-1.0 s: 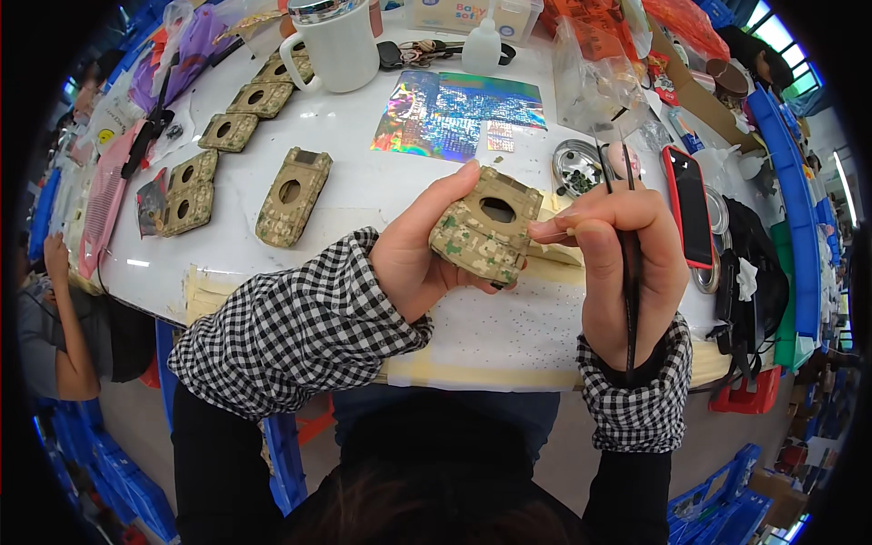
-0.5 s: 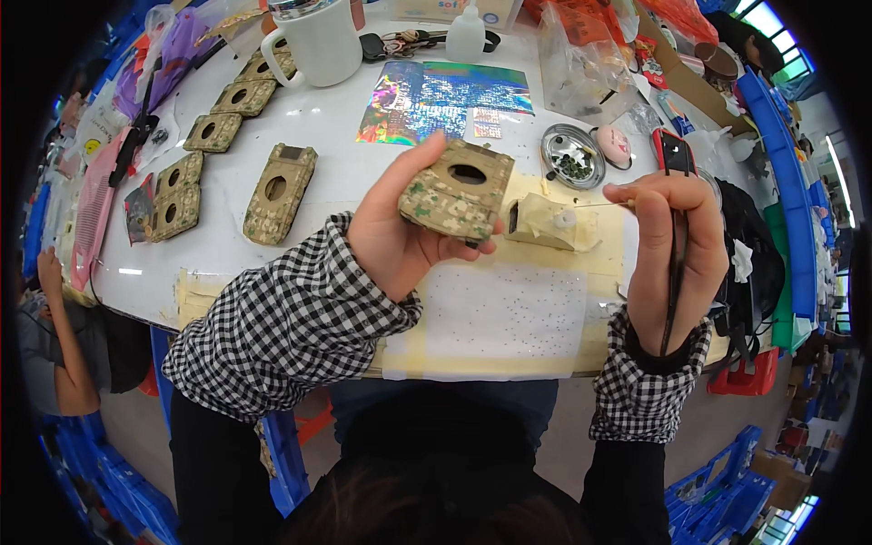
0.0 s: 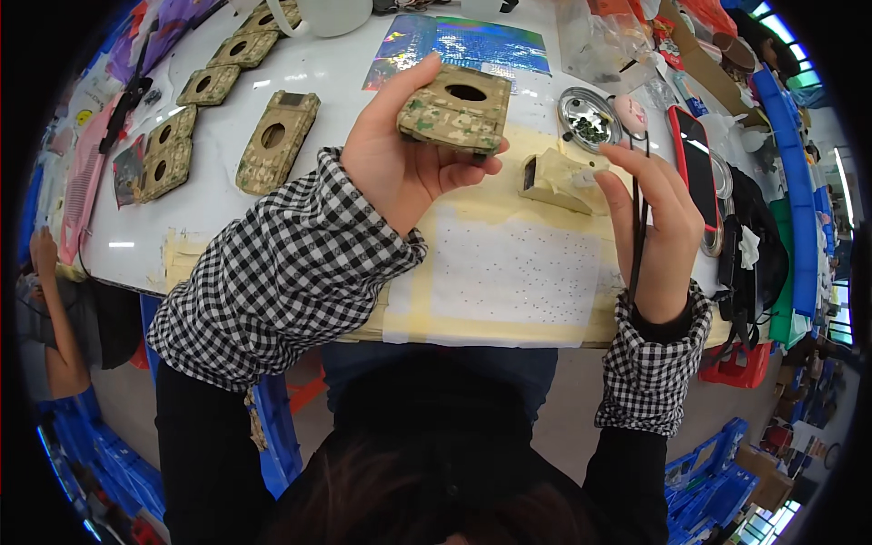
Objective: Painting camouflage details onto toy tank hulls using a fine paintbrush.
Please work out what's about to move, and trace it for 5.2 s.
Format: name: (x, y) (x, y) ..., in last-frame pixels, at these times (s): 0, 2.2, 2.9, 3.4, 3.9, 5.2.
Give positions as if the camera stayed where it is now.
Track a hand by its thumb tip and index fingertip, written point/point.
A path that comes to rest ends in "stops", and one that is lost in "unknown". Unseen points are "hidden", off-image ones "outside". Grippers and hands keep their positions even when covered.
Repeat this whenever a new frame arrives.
camouflage toy tank hull: (455, 110) (495, 119) (497, 119) stops
black tweezers: (639, 222) (577, 279) stops
left hand: (427, 58)/(488, 95) (442, 65)/(508, 89) (444, 67)/(506, 92) unknown
right hand: (606, 177)/(621, 149) (535, 268)/(533, 257) unknown

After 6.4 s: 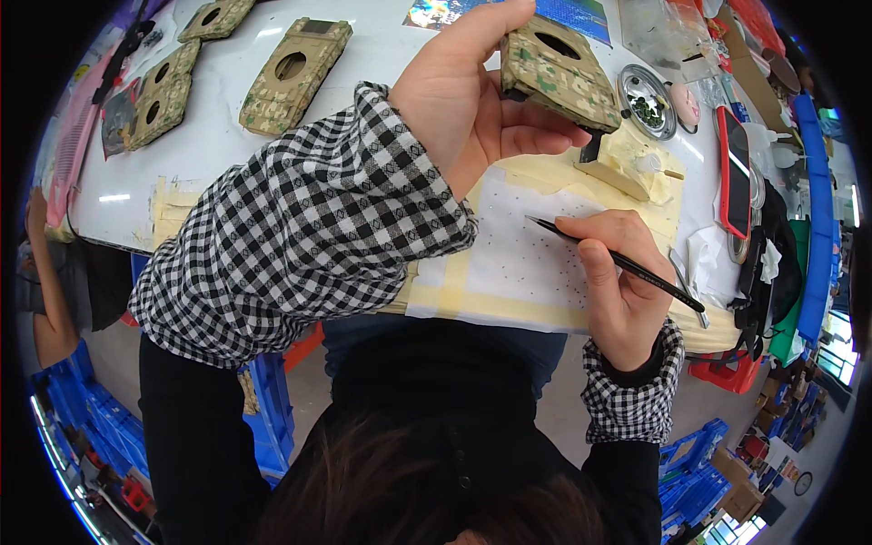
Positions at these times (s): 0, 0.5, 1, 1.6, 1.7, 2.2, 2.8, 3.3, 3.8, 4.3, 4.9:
camouflage toy tank hull: (560, 72) (561, 72) (563, 72) (563, 73) (563, 73) (565, 72) (550, 87) (561, 111) stops
black tweezers: (617, 259) (617, 259) (618, 261) (621, 260) (622, 260) (626, 259) (733, 288) (788, 193) (773, 189) (769, 188) (764, 187)

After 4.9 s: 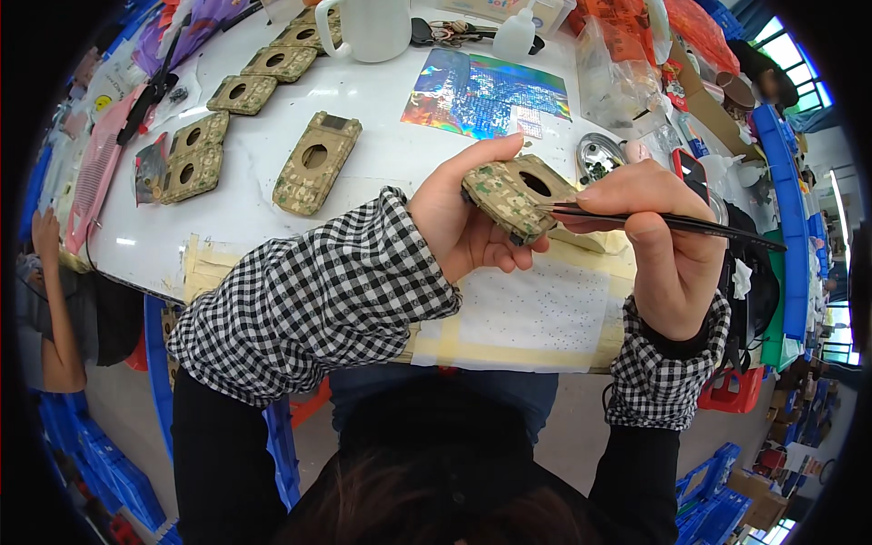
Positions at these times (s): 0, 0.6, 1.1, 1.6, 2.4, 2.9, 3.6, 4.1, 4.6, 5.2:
camouflage toy tank hull: (519, 196) (519, 197) (521, 196) (521, 197) (521, 197) (521, 198) (521, 199) (523, 195) (540, 159) (533, 186)
black tweezers: (664, 221) (662, 223) (661, 221) (660, 221) (661, 222) (662, 225) (661, 227) (690, 212) (710, 218) (723, 224)
left hand: (513, 131)/(549, 195) (512, 133)/(548, 194) (512, 133)/(551, 198) (512, 132)/(551, 196) (513, 133)/(550, 199) (513, 132)/(551, 195) (511, 133)/(552, 198) (509, 131)/(554, 190) (523, 129)/(529, 117) (547, 208)/(541, 143)
right hand: (619, 215)/(592, 199) (616, 216)/(590, 200) (629, 212)/(593, 200) (632, 213)/(592, 199) (629, 215)/(594, 202) (646, 218)/(592, 203) (645, 226)/(592, 202) (715, 218)/(642, 159) (692, 166)/(671, 150) (718, 176)/(692, 165)

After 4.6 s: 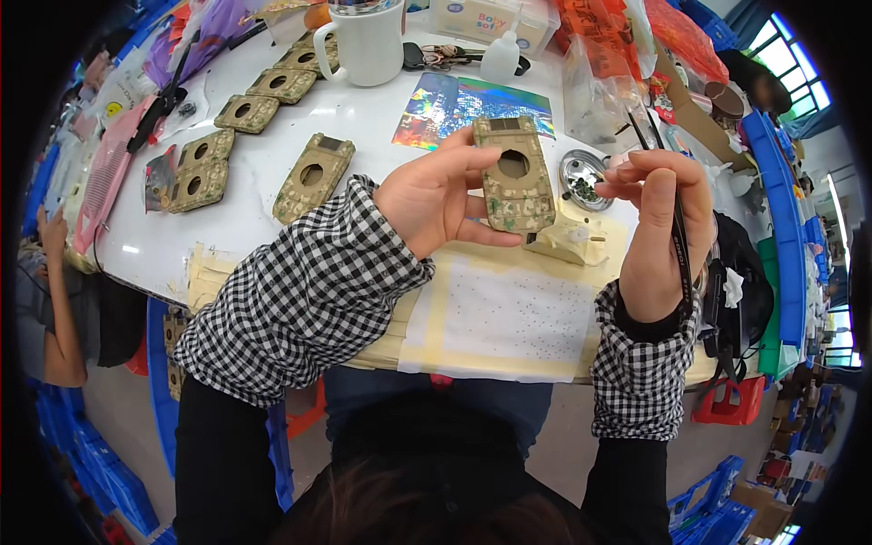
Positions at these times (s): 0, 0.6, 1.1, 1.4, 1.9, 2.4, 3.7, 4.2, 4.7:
camouflage toy tank hull: (514, 174) (506, 200) (516, 180) (522, 173) (515, 181) (524, 198) (526, 206) (527, 205) hidden
black tweezers: (676, 218) (688, 223) (707, 256) (652, 274) (636, 276) (677, 240) (652, 236) stops
thin needle applicator with yellowish handle: (595, 240) (595, 240) (595, 240) (595, 240) (599, 239) (622, 199) (600, 199) stops
left hand: (494, 146)/(506, 135) (516, 218)/(516, 159) (499, 177)/(504, 132) (494, 152)/(508, 132) (477, 149)/(519, 165) (475, 148)/(528, 179) (475, 151)/(535, 187) (475, 152)/(535, 188) unknown
right hand: (653, 169)/(634, 157) (679, 175)/(655, 168) (692, 206)/(666, 198) (624, 243)/(627, 225) (602, 250)/(612, 235) (641, 202)/(636, 189) (621, 194)/(611, 192) stops

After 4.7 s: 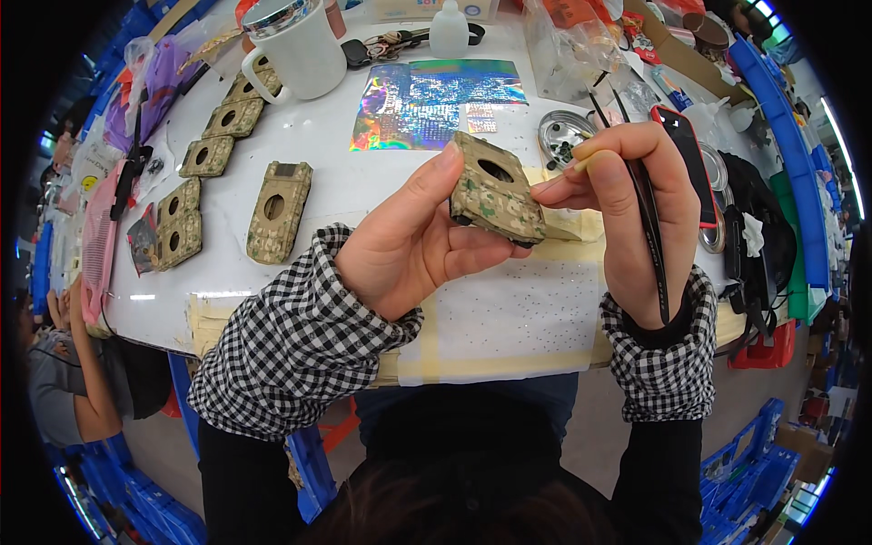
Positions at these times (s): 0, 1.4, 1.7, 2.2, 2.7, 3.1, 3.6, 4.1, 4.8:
camouflage toy tank hull: hidden (479, 175) (368, 189) (340, 209) (341, 191) (223, 302) (209, 457) (222, 451) (234, 485)
camouflage toy tank hull: (278, 211) (278, 211) (278, 211) (278, 211) (267, 203) (213, 370) (206, 443) (223, 439) (223, 453)
black tweezers: (646, 204) (643, 226) (659, 216) (667, 223) (686, 222) (686, 202) (709, 226) (718, 250) (710, 228)
thin needle applicator with yellowish handle: (572, 170) (571, 199) (571, 199) hidden hidden hidden hidden hidden hidden
right hand: (596, 158)/(585, 156) (602, 182)/(603, 156) (623, 170)/(622, 153) (637, 168)/(627, 154) (653, 161)/(643, 141) (653, 146)/(639, 124) (681, 158)/(668, 140) (698, 186)/(683, 160) (686, 171)/(673, 149)

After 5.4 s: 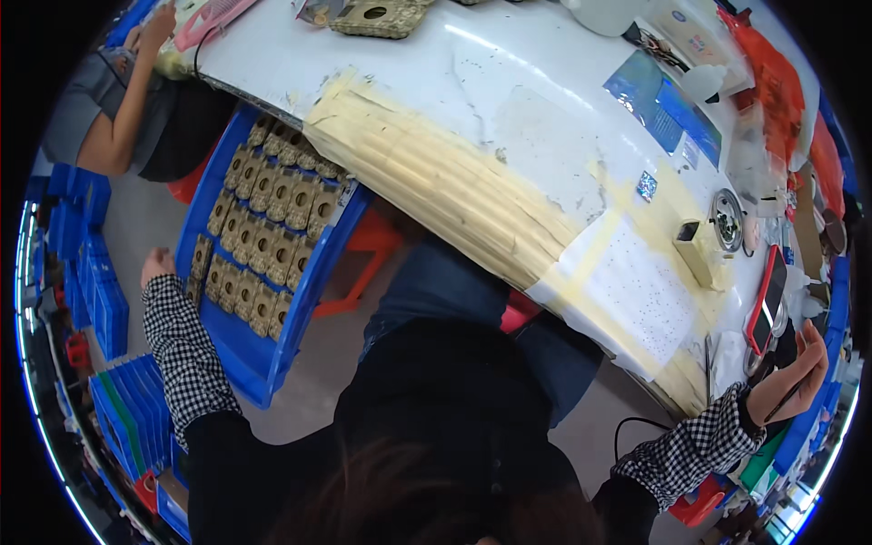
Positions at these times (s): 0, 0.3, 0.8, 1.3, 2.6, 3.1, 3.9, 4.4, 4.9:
camouflage toy tank hull: (377, 15) (377, 15) (410, 21) (669, 65) (722, 158) (735, 195) (733, 211) (732, 205) (730, 199)
black tweezers: (790, 392) (785, 362) (780, 359) (777, 361) (736, 304) (801, 326) (776, 295) (780, 324) (742, 303)
thin needle applicator with yellowish handle: hidden hidden hidden hidden (741, 256) (810, 268) (782, 242) (790, 264) (751, 252)
left hand: (168, 257)/(163, 255) (298, 59)/(299, 35) (370, 43)/(376, 20) (675, 29)/(666, 29) (697, 106)/(708, 137) (721, 148)/(725, 178) (722, 168)/(724, 193) (721, 164)/(722, 187) (716, 155)/(720, 183)
right hand: (817, 348)/(811, 330) (803, 330)/(799, 317) (803, 323)/(792, 309) (802, 325)/(791, 313) (725, 263)/(738, 260) (796, 279)/(799, 266) (769, 249)/(765, 243) (785, 271)/(783, 269) (738, 260)/(750, 262)

